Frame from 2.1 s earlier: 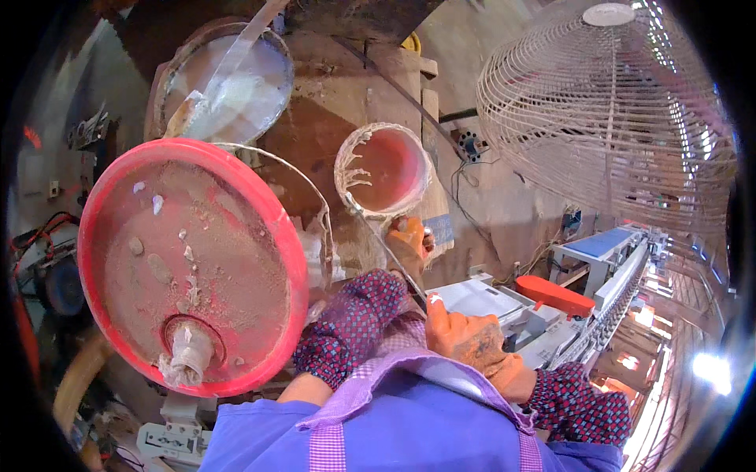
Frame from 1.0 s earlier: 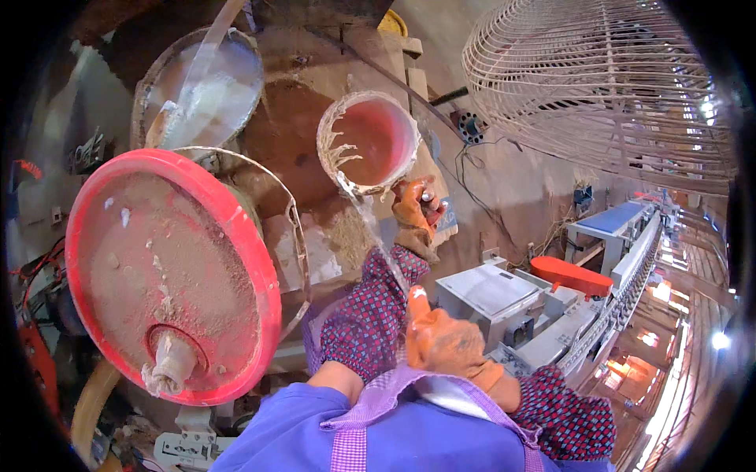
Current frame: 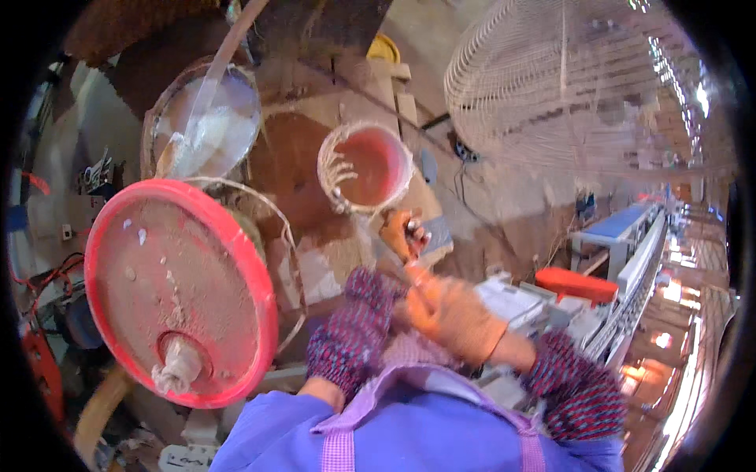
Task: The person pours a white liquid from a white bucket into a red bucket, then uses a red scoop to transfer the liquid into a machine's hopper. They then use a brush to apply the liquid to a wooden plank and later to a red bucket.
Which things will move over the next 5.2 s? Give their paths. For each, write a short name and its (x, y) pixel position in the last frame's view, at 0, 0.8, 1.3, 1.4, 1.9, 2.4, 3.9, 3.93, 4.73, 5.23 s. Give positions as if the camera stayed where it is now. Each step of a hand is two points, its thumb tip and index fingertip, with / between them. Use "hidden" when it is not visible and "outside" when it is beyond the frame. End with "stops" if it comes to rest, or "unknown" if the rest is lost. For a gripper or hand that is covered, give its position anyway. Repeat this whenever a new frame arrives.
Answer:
red plastic scoop: (366, 169) (362, 165) (365, 169) (365, 166) (367, 163) (362, 144) (401, 170) (414, 172) (551, 186) (585, 152)
long metal scraper blade: (376, 242) (411, 171) (441, 203) (434, 208) (396, 226) (361, 209) (478, 219) (494, 217) (592, 210) (603, 171)
left hand: (409, 210)/(414, 214) (388, 222)/(397, 227) (399, 217)/(406, 219) (398, 214)/(406, 216) (405, 200)/(416, 203) (400, 190)/(411, 190) (438, 230)/(442, 237) (447, 234)/(450, 241) (542, 226)/(539, 225) (584, 188)/(578, 189)
right hand: (417, 300)/(416, 272) (475, 183)/(463, 179) (513, 240)/(503, 230) (502, 245)/(492, 237) (449, 285)/(445, 267) (398, 285)/(404, 260) (509, 273)/(501, 268) (521, 270)/(512, 266) (592, 241)/(594, 239) (607, 202)/(607, 200)

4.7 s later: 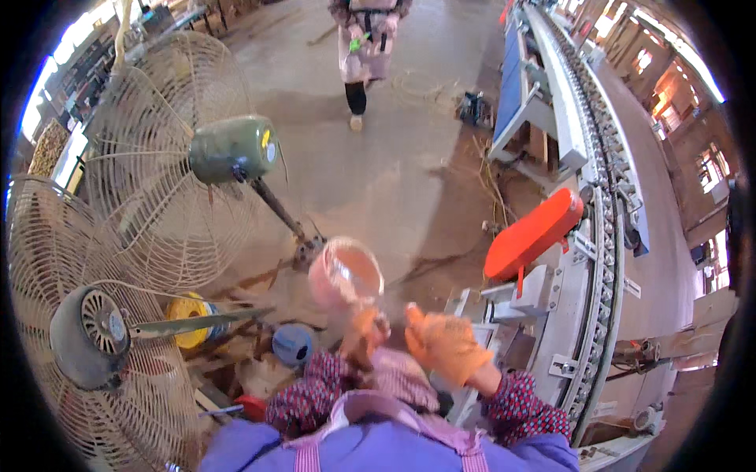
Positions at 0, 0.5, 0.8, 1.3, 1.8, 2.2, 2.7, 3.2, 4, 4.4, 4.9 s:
red plastic scoop: (346, 275) (343, 166) (334, 134) (308, 107) (294, 86) (288, 76) (291, 58) (309, 55) (240, 72) (228, 91) (241, 90)
long metal scraper blade: (369, 297) (365, 171) (349, 121) (323, 78) (300, 54) (292, 54) (297, 39) (314, 37) (249, 45) (229, 55) (240, 57)
left hand: (380, 327)/(379, 326) (381, 209)/(381, 215) (370, 163)/(365, 159) (328, 117)/(331, 121) (305, 96)/(311, 98) (300, 83)/(304, 85) (310, 66)/(308, 70) (325, 65)/(324, 66) (267, 70)/(267, 72) (253, 78)/(251, 82) (253, 73)/(255, 72)
right hand: (411, 331)/(416, 315) (406, 202)/(409, 189) (383, 136)/(385, 135) (348, 84)/(351, 86) (315, 58)/(320, 63) (305, 57)/(308, 61) (310, 41)/(314, 46) (324, 39)/(328, 40) (269, 39)/(271, 41) (247, 44)/(248, 44) (248, 43)/(244, 47)

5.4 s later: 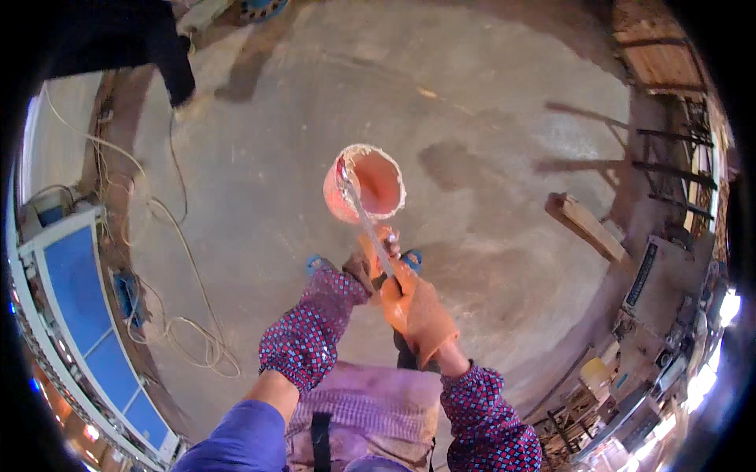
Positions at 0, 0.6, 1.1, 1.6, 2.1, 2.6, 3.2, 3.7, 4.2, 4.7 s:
red plastic scoop: (365, 185) (370, 203) (376, 204) (360, 203) (357, 201) (355, 208) (356, 204) (364, 206) (372, 186) (367, 182)
long metal scraper blade: (367, 227) (387, 218) (380, 227) (385, 227) (367, 227) (378, 196) (375, 228) (364, 232) (372, 211) (375, 204)
left hand: (390, 229)/(386, 235) (391, 240)/(389, 239) (398, 236)/(406, 239) (388, 239)/(385, 240) (390, 237)/(382, 236) (381, 246)/(384, 249) (383, 244)/(382, 245) (393, 246)/(394, 248) (380, 269)/(380, 249) (383, 261)/(383, 246)
right hand: (396, 284)/(389, 267) (418, 257)/(410, 255) (379, 278)/(385, 266) (421, 274)/(415, 267) (386, 267)/(381, 261) (408, 214)/(404, 219) (401, 263)/(396, 258) (380, 278)/(383, 262) (381, 249)/(375, 250) (384, 237)/(380, 241)

